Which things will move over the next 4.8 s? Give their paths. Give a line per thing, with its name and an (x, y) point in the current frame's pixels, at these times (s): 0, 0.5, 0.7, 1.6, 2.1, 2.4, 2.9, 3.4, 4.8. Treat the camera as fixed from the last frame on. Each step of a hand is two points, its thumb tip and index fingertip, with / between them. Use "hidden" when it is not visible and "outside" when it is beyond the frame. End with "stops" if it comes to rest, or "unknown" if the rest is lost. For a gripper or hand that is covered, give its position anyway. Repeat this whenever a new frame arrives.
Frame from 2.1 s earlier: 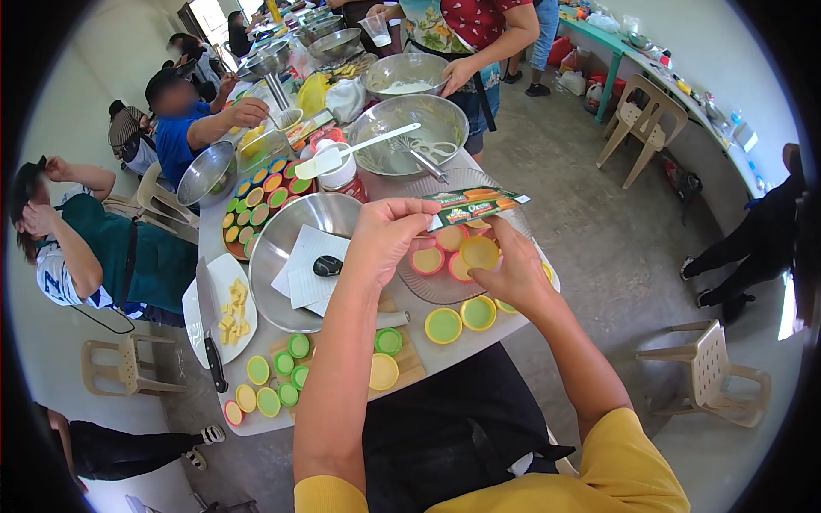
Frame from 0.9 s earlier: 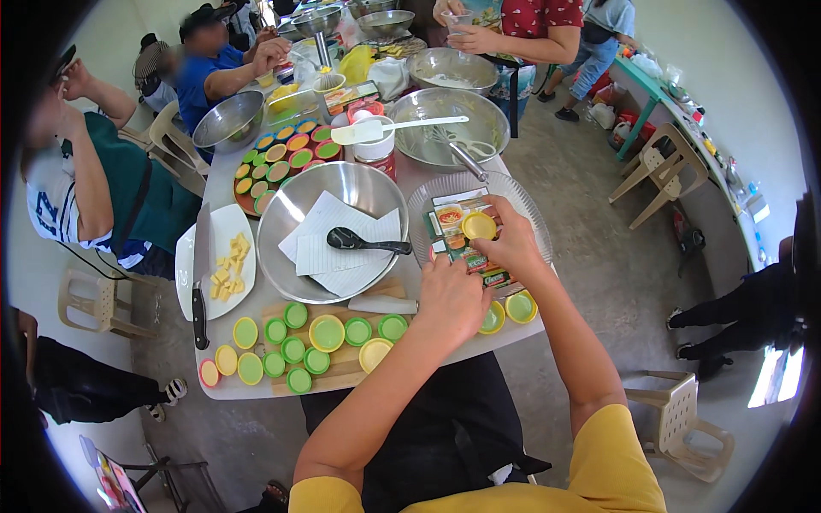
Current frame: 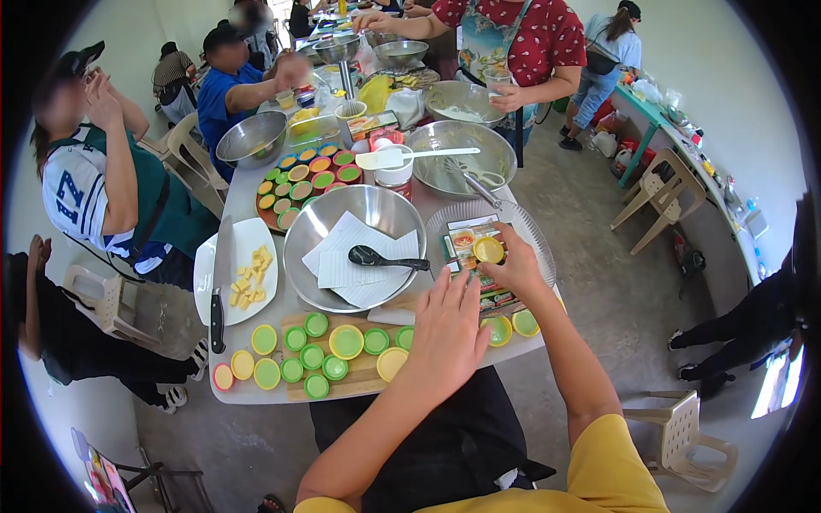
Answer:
yellow cup with yellow batter: (566, 288) (566, 288) (566, 288) (566, 288) (566, 288) (565, 294) (569, 295) (559, 256) (515, 258)
left hand: (483, 323)/(475, 281) (461, 207)/(457, 197) (461, 193)/(458, 192) (462, 190)/(454, 189) (464, 205)/(460, 177) (465, 223)/(465, 192) (483, 274)/(478, 213) (499, 264)/(486, 221) (499, 251)/(496, 235)
right hand: (482, 266)/(496, 223) (489, 261)/(503, 217) (490, 259)/(504, 215) (550, 259)/(560, 226) (563, 314)/(574, 275) (555, 315)/(569, 272) (562, 309)/(577, 270) (556, 269)/(565, 225) (521, 268)/(528, 222)

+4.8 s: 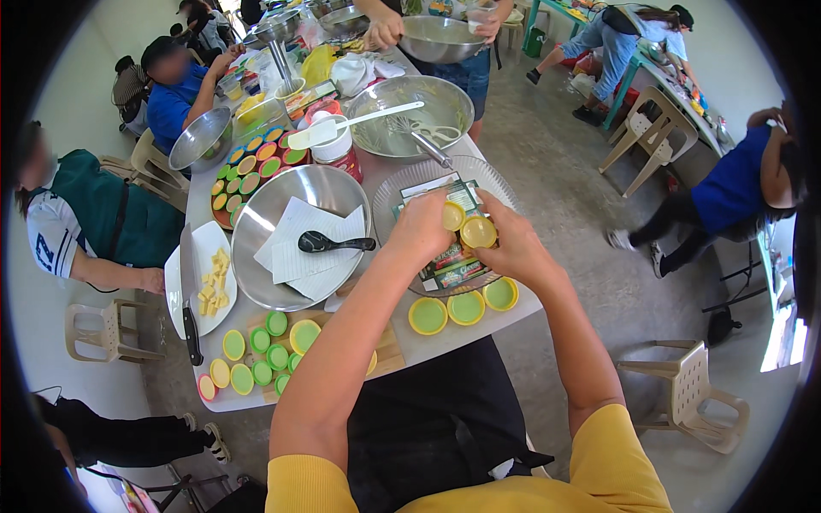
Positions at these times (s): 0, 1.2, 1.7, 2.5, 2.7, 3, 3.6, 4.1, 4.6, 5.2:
yellow cup with green batter: (500, 294) (506, 291) (513, 294) (459, 263) (443, 260) stops
left hand: (451, 229)/(447, 209) (455, 277)/(447, 245) (457, 265)/(457, 242) (437, 288)/(423, 256) (432, 289)/(420, 254) (429, 289)/(421, 251) (445, 275)/(431, 242) (438, 278)/(421, 240) (424, 322)/(413, 287) (434, 350)/(423, 318)
right hand: (480, 247)/(483, 190) (503, 309)/(526, 250) (511, 311)/(532, 254) (454, 284)/(472, 219) (439, 280)/(452, 218) (437, 279)/(449, 219) (479, 254)/(481, 198) (500, 289)/(510, 231) (466, 341)/(486, 282) (463, 335)/(487, 281)

